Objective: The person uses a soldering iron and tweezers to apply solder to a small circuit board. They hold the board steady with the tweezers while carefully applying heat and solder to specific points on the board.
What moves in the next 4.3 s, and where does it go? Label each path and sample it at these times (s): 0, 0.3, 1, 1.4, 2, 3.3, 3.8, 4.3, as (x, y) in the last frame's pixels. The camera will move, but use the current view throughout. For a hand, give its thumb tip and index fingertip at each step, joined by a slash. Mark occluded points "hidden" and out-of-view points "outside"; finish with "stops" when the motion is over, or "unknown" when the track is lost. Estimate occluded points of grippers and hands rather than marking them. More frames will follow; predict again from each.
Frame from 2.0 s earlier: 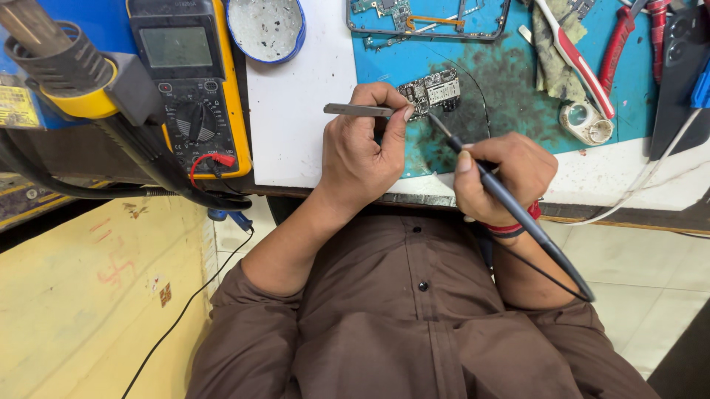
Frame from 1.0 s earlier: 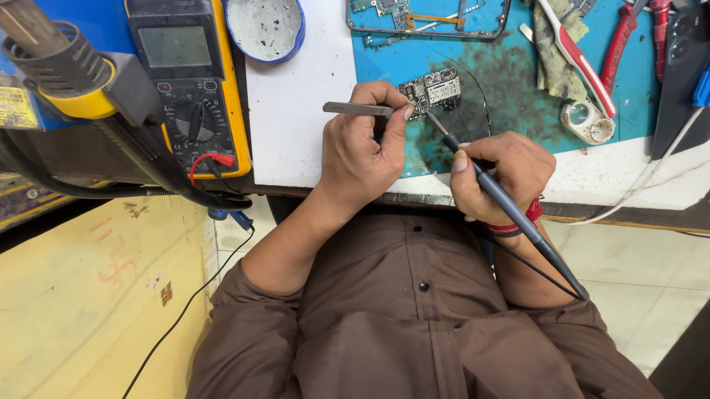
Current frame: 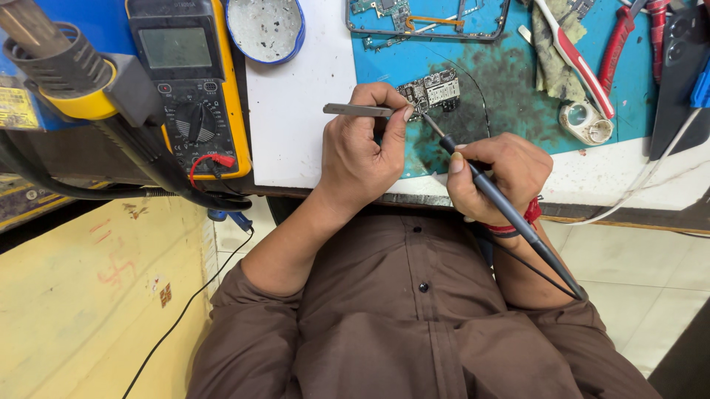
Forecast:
dark blue soldering iron: (497, 198) (497, 199) (461, 159) (506, 189) (503, 197) stops
right hand: (457, 152)/(467, 153) (457, 153)/(467, 152) (439, 130)/(449, 103) (471, 145)/(481, 134) (461, 153)/(470, 151) stops

